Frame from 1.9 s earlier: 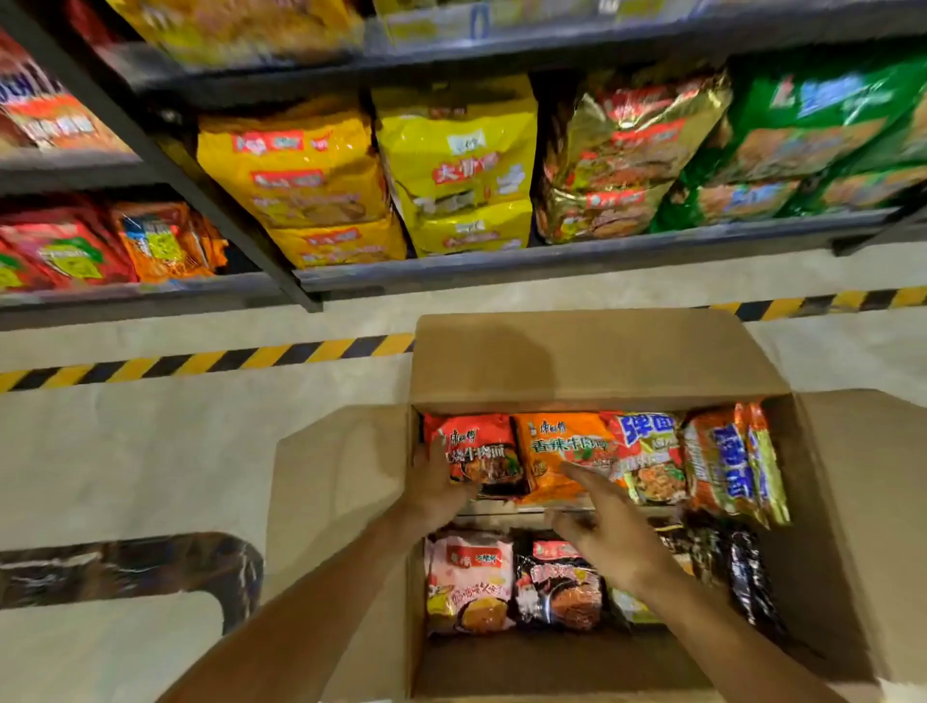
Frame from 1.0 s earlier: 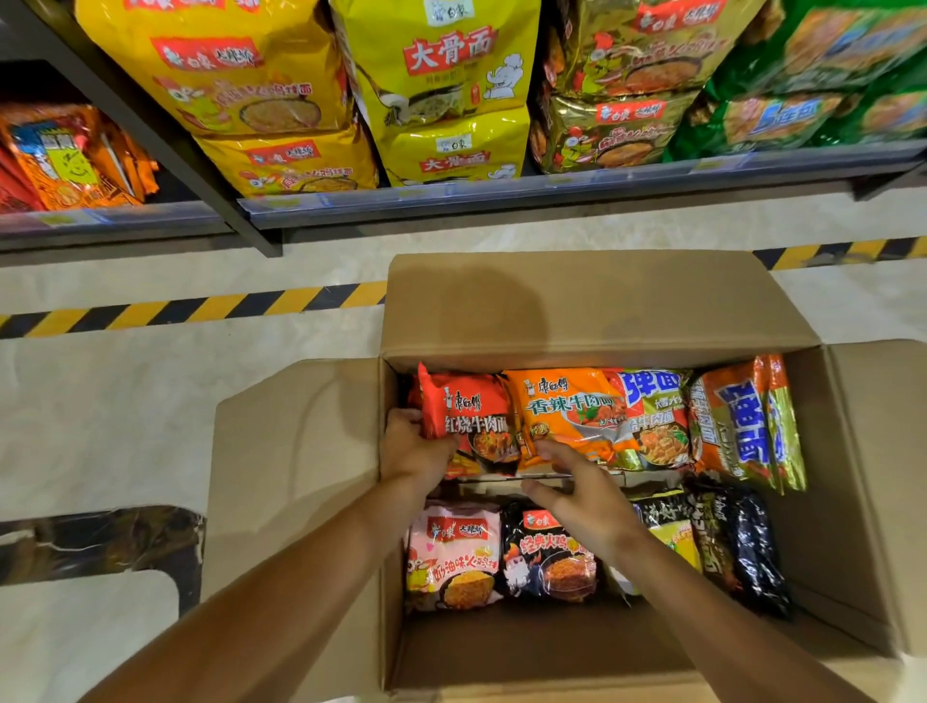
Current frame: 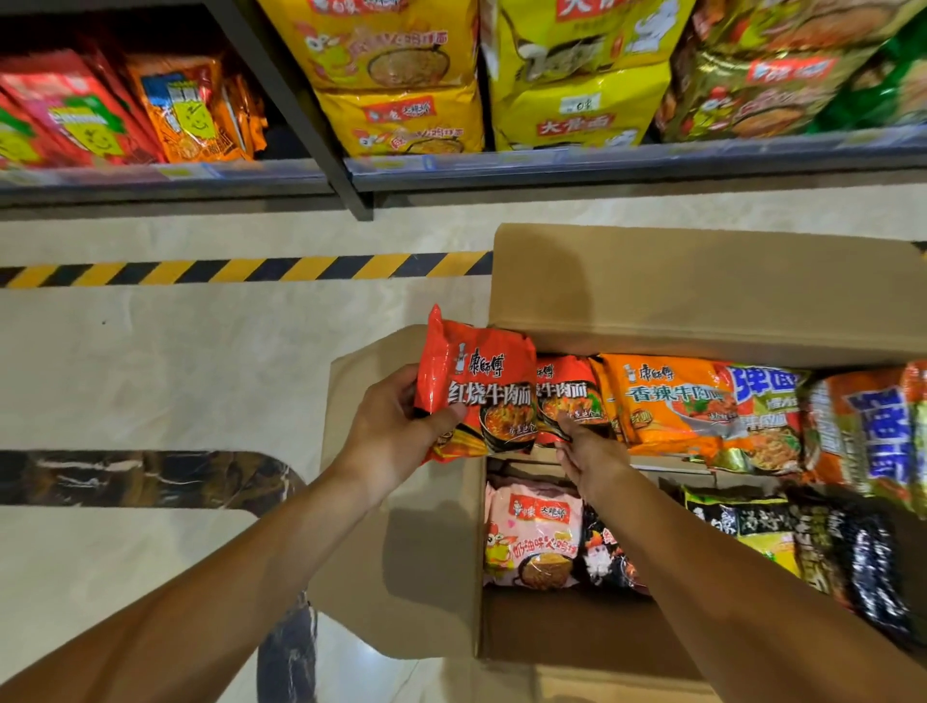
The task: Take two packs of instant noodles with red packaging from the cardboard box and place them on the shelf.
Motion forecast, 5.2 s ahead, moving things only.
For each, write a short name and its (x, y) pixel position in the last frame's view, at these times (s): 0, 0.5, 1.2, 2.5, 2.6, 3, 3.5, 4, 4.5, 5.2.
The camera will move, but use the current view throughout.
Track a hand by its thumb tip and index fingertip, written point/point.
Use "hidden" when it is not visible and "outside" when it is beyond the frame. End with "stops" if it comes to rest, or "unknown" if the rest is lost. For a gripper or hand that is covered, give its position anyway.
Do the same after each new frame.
red instant noodle pack: (477, 388) (431, 399) hidden hidden hidden hidden hidden hidden hidden hidden
red instant noodle pack: (566, 397) (606, 426) hidden hidden hidden hidden hidden hidden hidden hidden
left hand: (464, 408)/(451, 373) (420, 425)/(400, 378) unknown
right hand: (551, 410)/(559, 432) (604, 448)/(618, 449) unknown

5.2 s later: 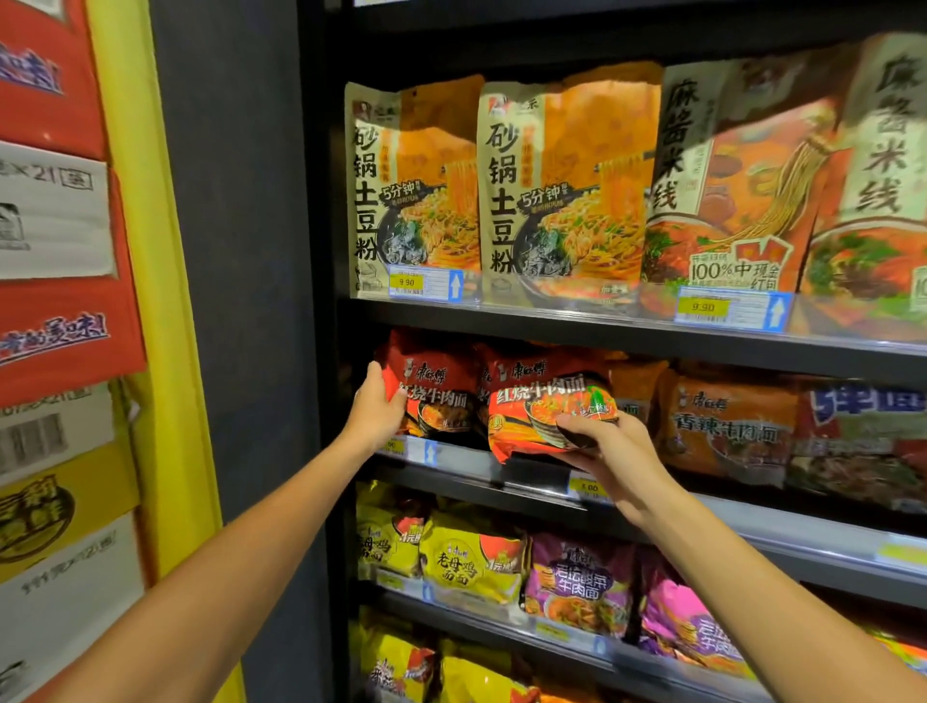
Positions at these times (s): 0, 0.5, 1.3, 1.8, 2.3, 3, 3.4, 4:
red instant noodle pack: (433, 387) (427, 392) (404, 387) (405, 385) (404, 389) (404, 389) hidden hidden
red instant noodle pack: (547, 401) (513, 393) (497, 401) (498, 397) (499, 405) (499, 405) hidden hidden
left hand: (399, 390)/(395, 378) (416, 398)/(404, 384) (441, 430)/(430, 404) (441, 424)/(426, 405) (443, 424)/(434, 393) outside unknown
right hand: (558, 419)/(561, 415) (525, 402)/(532, 413) (516, 420)/(539, 425) (479, 431)/(478, 410) (559, 452)/(562, 411) outside unknown

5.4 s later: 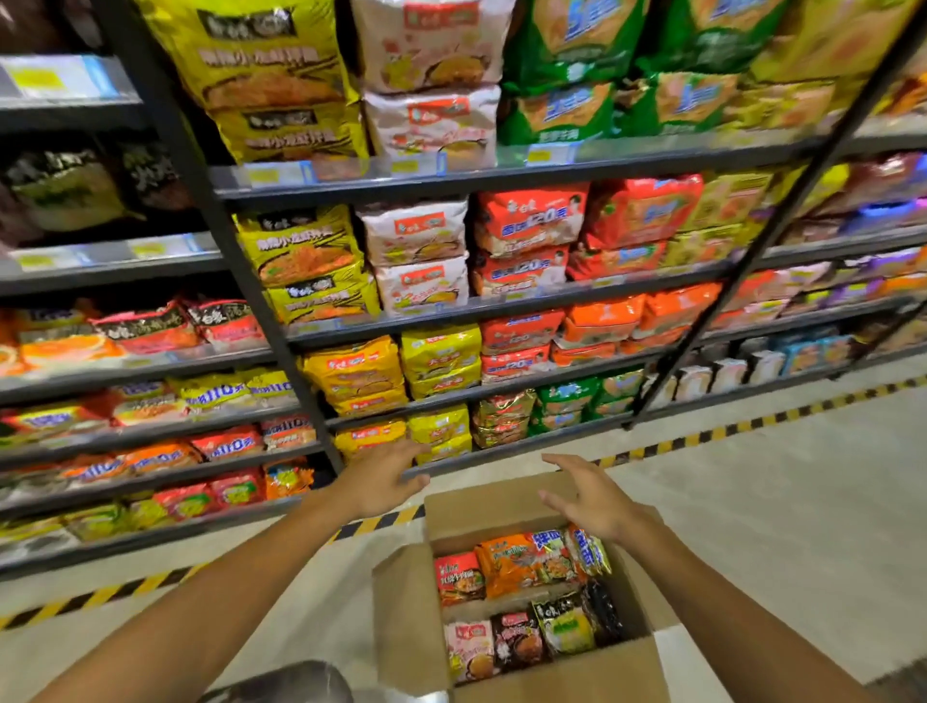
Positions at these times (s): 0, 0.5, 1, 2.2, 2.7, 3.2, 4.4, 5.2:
red instant noodle pack: (459, 577) (459, 577) (459, 577) (463, 569) (437, 554) (425, 566) (388, 527) (154, 542)
red instant noodle pack: hidden hidden hidden hidden (458, 551) (453, 558) (457, 494) (356, 385)
left hand: (432, 473)/(431, 444) (455, 521)/(448, 508) (471, 575)/(459, 571) (465, 576)/(448, 570) (438, 564)/(436, 548) (424, 572)/(421, 559) (388, 540)/(375, 524) (146, 595)/(97, 580)
right hand: (536, 489)/(540, 452) (520, 509)/(513, 488) (507, 572)/(501, 552) (489, 596)/(482, 586) (467, 604)/(470, 601) (458, 576)/(472, 594) (466, 523)/(473, 517) (375, 415)/(368, 395)

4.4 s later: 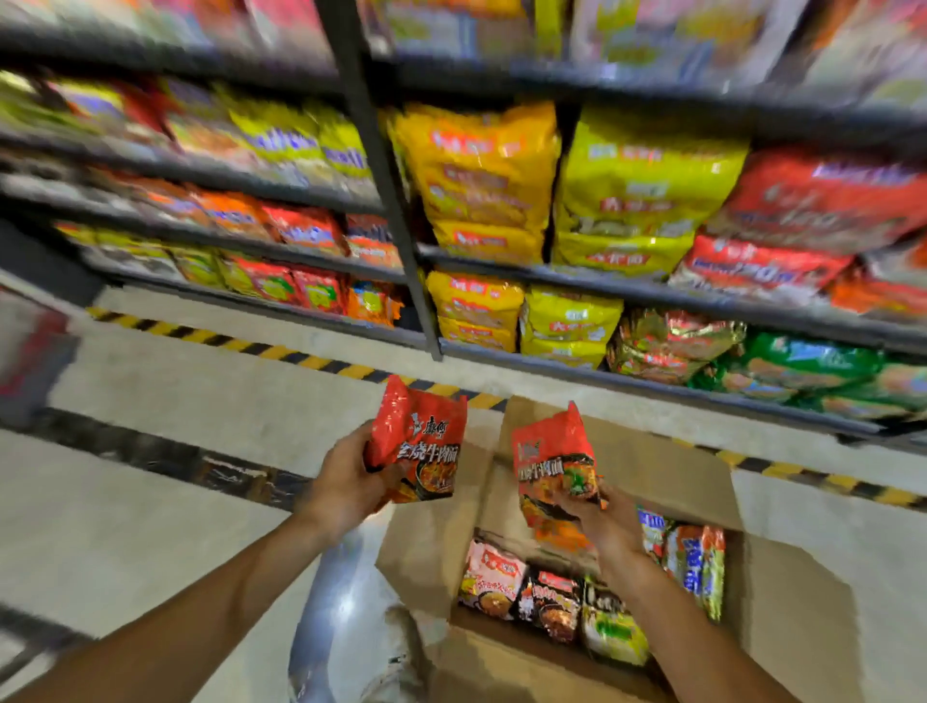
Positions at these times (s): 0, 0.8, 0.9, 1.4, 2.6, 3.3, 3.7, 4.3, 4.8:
red instant noodle pack: (419, 442) hidden hidden hidden hidden hidden hidden hidden outside

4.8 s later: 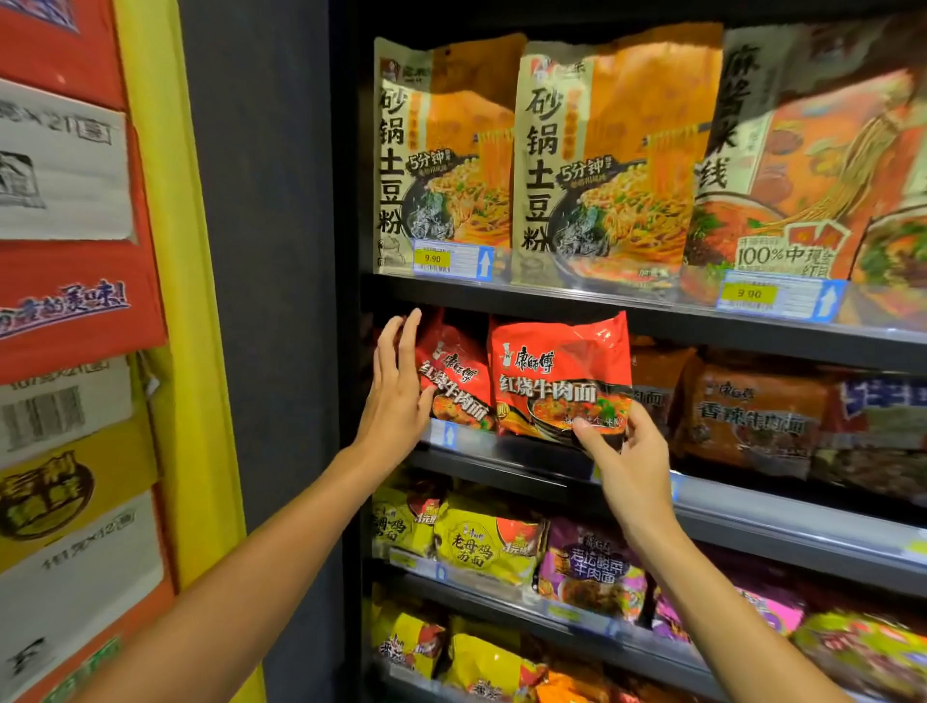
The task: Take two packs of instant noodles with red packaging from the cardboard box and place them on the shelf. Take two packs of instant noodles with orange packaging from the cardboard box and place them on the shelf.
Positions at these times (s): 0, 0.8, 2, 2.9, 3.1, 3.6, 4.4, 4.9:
red instant noodle pack: (452, 377) (417, 369) (414, 371) (414, 386) (414, 386) (414, 386) hidden hidden
red instant noodle pack: (561, 378) (525, 386) (514, 392) (521, 399) (521, 399) (521, 399) hidden hidden
left hand: (428, 389)/(419, 316) (447, 428)/(442, 392) (465, 426)/(453, 379) (466, 553)/(462, 493) (478, 660)/(465, 570) outside unknown
right hand: (578, 421)/(588, 403) (532, 404)/(562, 433) (522, 426)/(515, 413) (584, 547)/(569, 496) (593, 666)/(580, 584) outside unknown

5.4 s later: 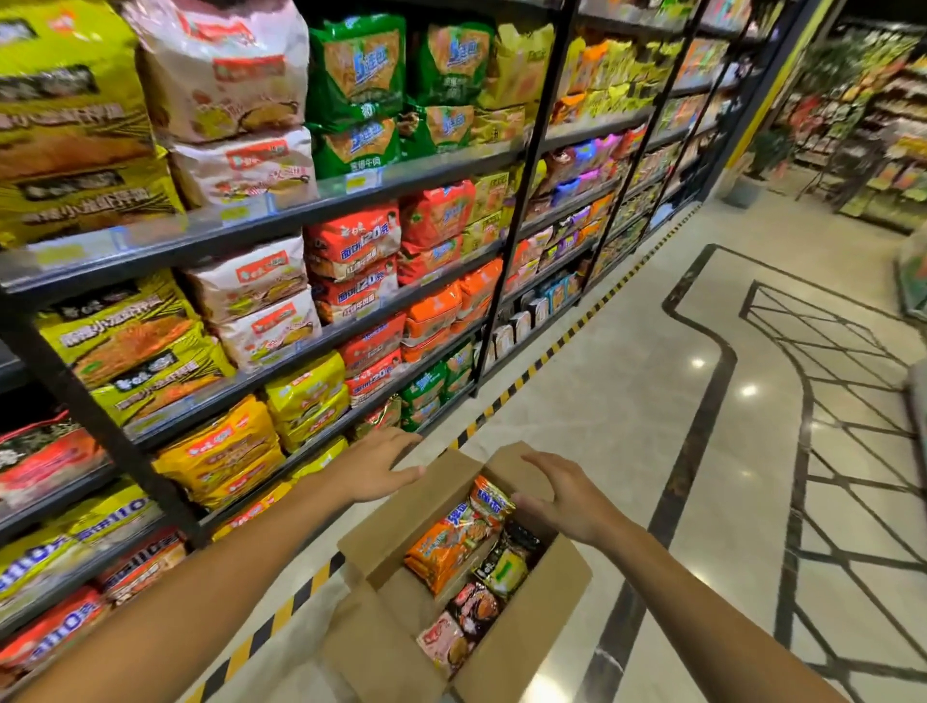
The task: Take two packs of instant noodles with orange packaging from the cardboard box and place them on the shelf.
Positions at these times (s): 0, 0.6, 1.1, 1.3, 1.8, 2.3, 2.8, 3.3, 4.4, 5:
orange instant noodle pack: (436, 555) (436, 555) (436, 555) (436, 555) (437, 553) (419, 586) (406, 603) (397, 595) (296, 490) (199, 540)
orange instant noodle pack: hidden hidden hidden hidden hidden (438, 542) (432, 553) (435, 549) (412, 426) (375, 394)
left hand: (425, 469)/(420, 434) (403, 448)/(386, 435) (425, 525)/(415, 517) (432, 549)/(425, 546) (442, 555)/(430, 551) (427, 580)/(412, 581) (413, 595)/(400, 596) (405, 588)/(392, 584) (313, 506)/(281, 491) (261, 606)/(181, 591)
right hand: (510, 492)/(523, 450) (470, 432)/(467, 413) (475, 491)/(469, 477) (476, 519)/(467, 503) (475, 549)/(466, 533) (469, 549)/(460, 532) (439, 553)/(448, 539) (439, 557)/(445, 557) (428, 440)/(426, 422) (394, 412)/(381, 385)

